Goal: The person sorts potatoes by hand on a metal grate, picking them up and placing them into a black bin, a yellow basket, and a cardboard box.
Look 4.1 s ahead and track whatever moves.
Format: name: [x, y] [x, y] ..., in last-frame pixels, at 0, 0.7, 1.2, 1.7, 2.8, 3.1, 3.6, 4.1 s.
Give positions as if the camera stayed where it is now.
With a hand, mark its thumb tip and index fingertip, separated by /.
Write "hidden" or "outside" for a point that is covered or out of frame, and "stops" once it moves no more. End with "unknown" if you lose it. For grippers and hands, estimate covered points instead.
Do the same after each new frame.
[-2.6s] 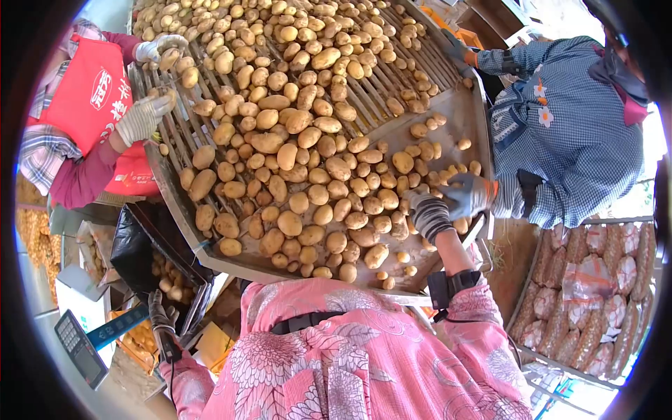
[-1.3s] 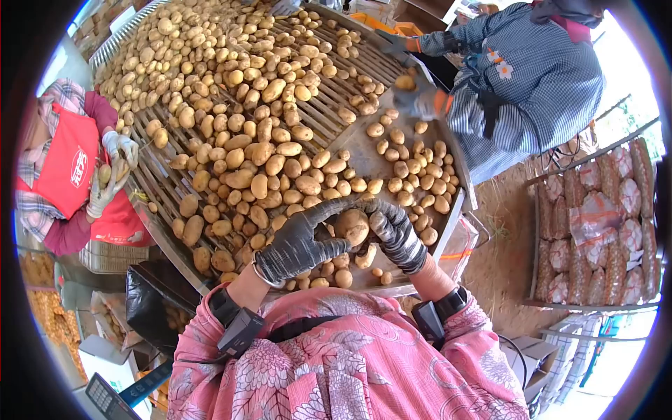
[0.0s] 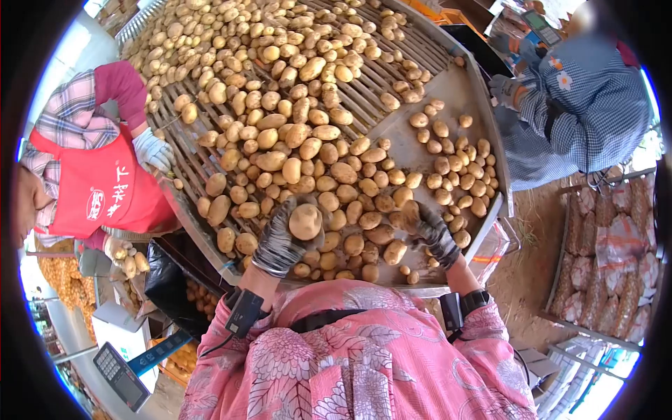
round tan potato: [306, 222] [336, 244] [338, 238] hidden [232, 289] [228, 297] [237, 312] [242, 304]
large brown potato: [407, 217] [354, 216] [341, 205] [321, 207] [225, 265] [218, 272] [225, 288] [227, 279]
long brown potato: hidden hidden hidden hidden hidden [218, 214] [255, 217] [259, 239]
left hand: [287, 200]/[308, 205] [339, 225]/[343, 203] [334, 216]/[334, 198] [325, 226]/[312, 190] [202, 273]/[222, 253] [205, 281]/[224, 265] [211, 296]/[228, 275] [205, 285]/[232, 263]
right hand: [412, 222]/[411, 204] [349, 240]/[346, 192] [337, 186]/[334, 186] [358, 159]/[363, 134] [218, 214]/[207, 204] [230, 212]/[213, 203] [259, 212]/[248, 203] [250, 216]/[245, 230]

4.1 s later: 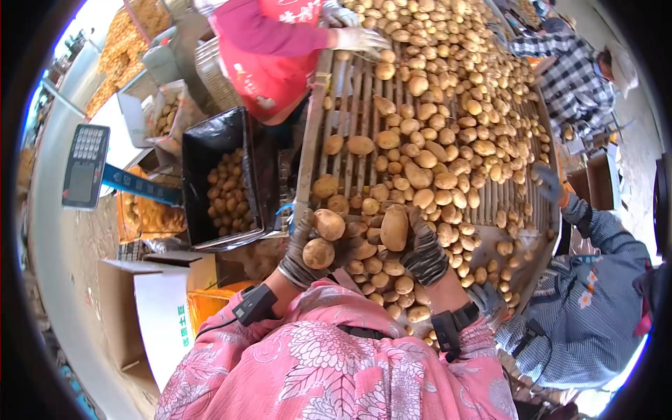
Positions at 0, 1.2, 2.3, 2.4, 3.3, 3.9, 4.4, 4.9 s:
round yellow potato: hidden hidden [406, 272] [407, 271] [399, 244] [391, 219] [332, 210] [337, 233]
left hand: [302, 207]/[345, 218] [233, 329]/[231, 331] [397, 285]/[412, 268] [404, 284]/[415, 263] [454, 239]/[452, 261] [389, 215]/[395, 206] [323, 190]/[336, 196] [345, 206]/[349, 212]
right hand: [413, 210]/[385, 210] [389, 265]/[391, 236] [449, 314]/[455, 307] [447, 309]/[453, 301] [450, 259]/[454, 245] [453, 236]/[467, 225] [427, 212]/[439, 196] [448, 228]/[449, 218]

